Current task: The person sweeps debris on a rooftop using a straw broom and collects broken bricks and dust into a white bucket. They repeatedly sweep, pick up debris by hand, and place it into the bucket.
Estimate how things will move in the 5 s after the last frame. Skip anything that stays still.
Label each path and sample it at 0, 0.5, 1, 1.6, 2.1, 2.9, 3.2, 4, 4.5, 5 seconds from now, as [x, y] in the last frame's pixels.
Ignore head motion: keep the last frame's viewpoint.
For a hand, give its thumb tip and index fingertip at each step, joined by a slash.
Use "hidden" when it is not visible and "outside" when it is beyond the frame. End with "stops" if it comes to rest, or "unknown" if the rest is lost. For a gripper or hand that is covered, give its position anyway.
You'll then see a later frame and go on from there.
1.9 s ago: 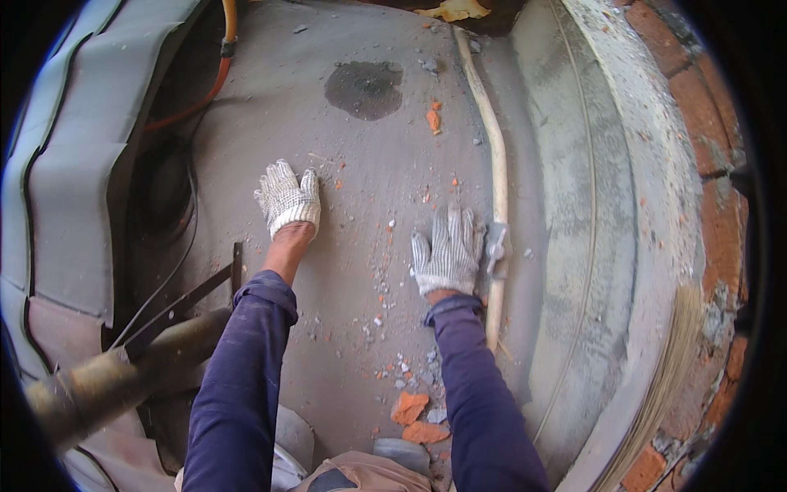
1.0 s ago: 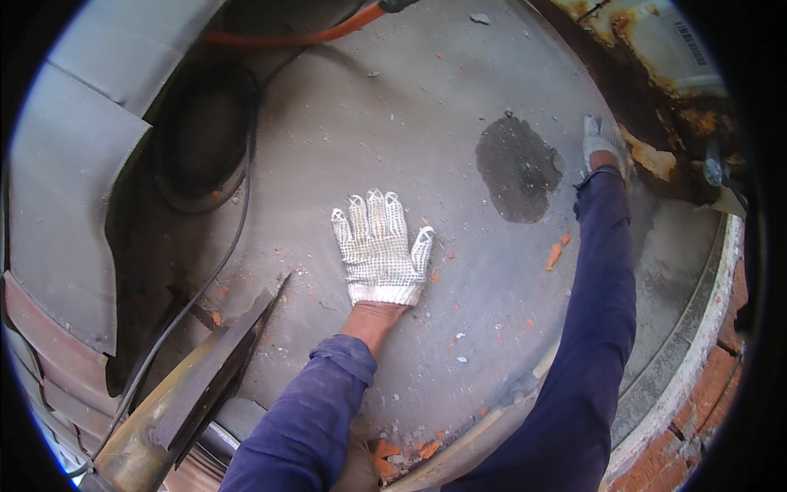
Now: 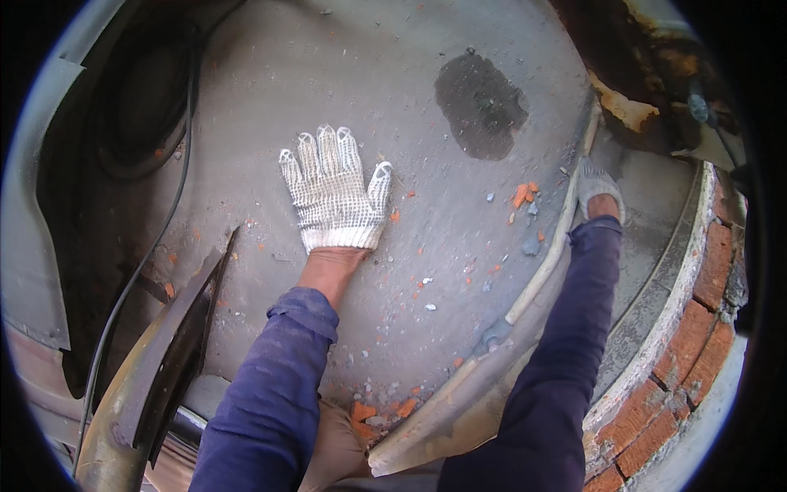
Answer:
small orange brick fragment: [520, 196] [518, 198] [415, 325] hidden hidden [340, 376] stops
small grey mortar chunk: outside outside outside outside [436, 14] [406, 167] [391, 228] stops
right hand: [584, 163]/[587, 162] [531, 177]/[548, 195] [493, 221]/[497, 216] [546, 24]/[560, 39] outside [412, 26]/[433, 3] [462, 135]/[467, 113] [459, 183]/[467, 157] [510, 201]/[537, 193] [575, 184]/[587, 177]

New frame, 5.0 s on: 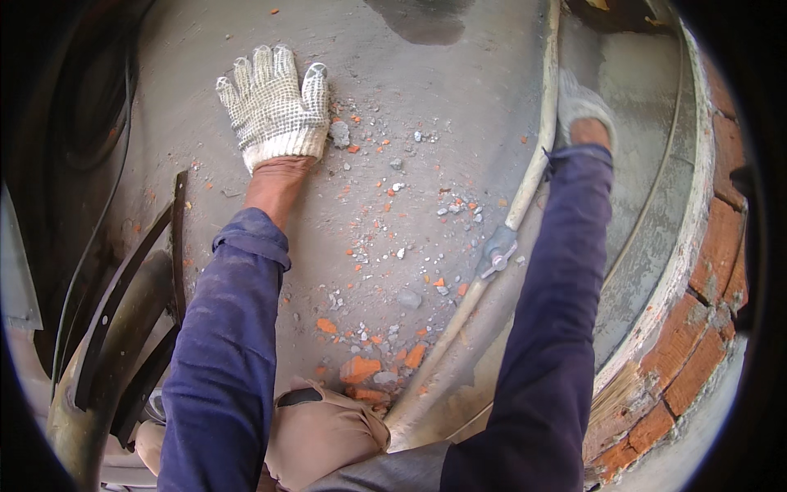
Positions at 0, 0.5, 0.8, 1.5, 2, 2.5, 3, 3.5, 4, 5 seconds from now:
white bucket: [198, 390] [198, 390] [198, 390] [198, 390] [198, 390] [198, 390] [198, 390] [220, 408] [225, 406] [226, 422]
left hand: [313, 76]/[280, 49] [319, 75]/[282, 47] [315, 74]/[287, 46] [407, 201]/[413, 159] [342, 285]/[341, 250] [314, 280]/[304, 249] [305, 397]/[279, 390] [222, 418]/[208, 401] [207, 423]/[195, 393] [216, 430]/[200, 399]
right hand: [556, 79]/[569, 73] [533, 152]/[549, 162] [546, 210]/[550, 203] [440, 134]/[474, 113] [352, 214]/[360, 174] [309, 179]/[318, 138] [202, 206]/[224, 153] [311, 247]/[321, 208] [494, 260]/[507, 248] [438, 178]/[487, 169]

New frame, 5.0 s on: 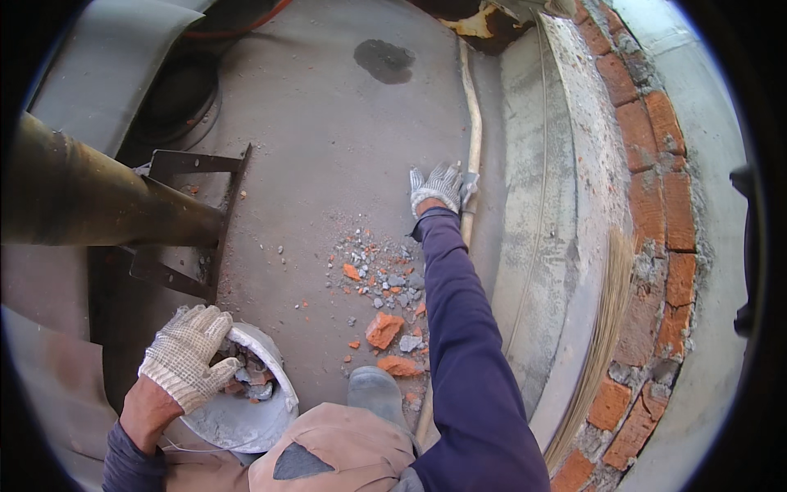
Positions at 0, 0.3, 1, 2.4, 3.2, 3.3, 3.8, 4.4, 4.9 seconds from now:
long cream pipe with valve: [470, 209] [470, 209] [470, 209] [470, 209] [455, 304] [454, 308] [438, 334] [440, 326] [435, 333]
left hand: [232, 368]/[225, 321] [231, 367]/[225, 320] [266, 320]/[254, 280] [376, 379]/[401, 365] [367, 413]/[373, 408] [372, 421]/[377, 415] [429, 416]/[447, 407] [456, 354]/[466, 332] [441, 289]/[441, 259]
right hand: [416, 171]/[448, 162] [411, 266]/[437, 261] [421, 306]/[432, 292] [411, 429]/[423, 423] [415, 434]/[434, 426] [416, 435]/[435, 428] [413, 443]/[426, 438] [410, 448]/[425, 442] [407, 450]/[421, 446]

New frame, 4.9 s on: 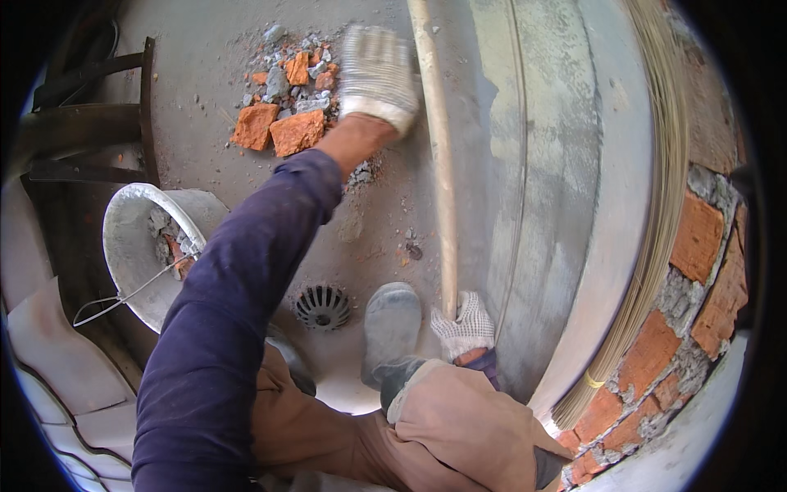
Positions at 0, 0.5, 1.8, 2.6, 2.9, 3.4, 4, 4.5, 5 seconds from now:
long cream pipe with valve: [440, 148] [432, 148] [447, 187] [451, 199] [455, 221] [454, 230] [455, 221] [455, 205] [402, 24]
left hand: [414, 76]/[402, 43] [384, 22]/[372, 5] [420, 200]/[427, 171] [394, 149]/[387, 117] [434, 296]/[432, 282] [429, 232]/[434, 235] [460, 120]/[464, 144] [484, 145]/[472, 156] [433, 217]/[480, 205]
right hand: [432, 311]/[451, 304] [425, 313]/[446, 303] [436, 298]/[453, 291] [439, 298]/[458, 291] [442, 302]/[461, 289] [443, 303]/[462, 293] [420, 303]/[441, 288] [398, 262]/[418, 240] [393, 241]/[415, 213]

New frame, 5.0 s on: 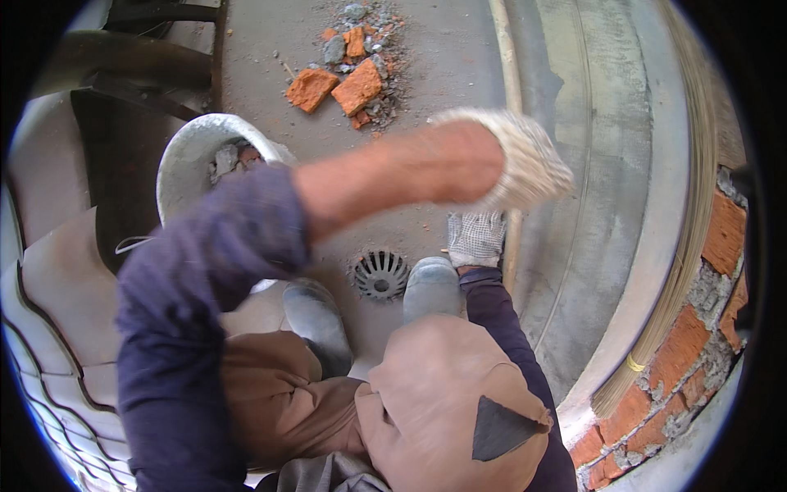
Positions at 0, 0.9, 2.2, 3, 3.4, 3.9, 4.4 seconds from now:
white bucket: [219, 166] [236, 203] [247, 180] [244, 182] stops
thick orange brick chunk: [311, 89] [311, 89] [311, 89] [311, 89] [311, 89] [313, 107] [234, 181]
narrow orange brick shard: [355, 42] [355, 42] hidden [334, 45] [291, 164] stops
left hand: [518, 178]/[556, 174] [179, 249]/[195, 241] [186, 166]/[183, 165] [187, 161]/[188, 164] [172, 180]/[170, 175] stops
right hand: [453, 219]/[475, 194] [405, 89]/[443, 64] [314, 45]/[337, 4] [311, 64]/[328, 48] [292, 75]/[302, 41] [306, 87]/[327, 79] [335, 129]/[353, 72]

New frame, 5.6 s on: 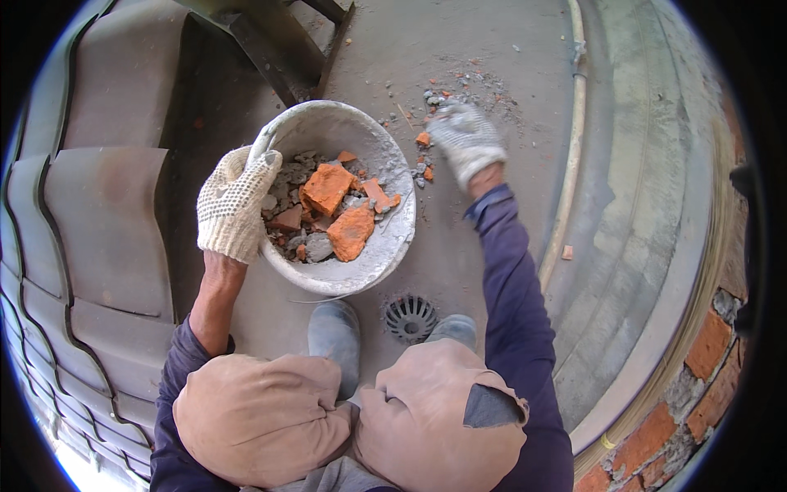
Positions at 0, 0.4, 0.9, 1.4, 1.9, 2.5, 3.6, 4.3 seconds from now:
white bucket: [334, 198] [335, 197] [331, 196] [322, 204] [324, 201] [325, 200] [312, 191] [308, 195]
left hand: [276, 159]/[269, 153] [270, 157]/[263, 151] [258, 160]/[255, 155] [244, 185]/[236, 180] [248, 176]/[244, 169] [257, 172]/[251, 165] [245, 169]/[247, 161] [236, 188]/[239, 166]
right hand: [428, 126]/[430, 124] [474, 148]/[491, 122] [450, 110]/[462, 88] [459, 74]/[463, 57] [498, 141]/[520, 126] [409, 143]/[421, 133] [459, 195]/[506, 166] [393, 127]/[405, 118]

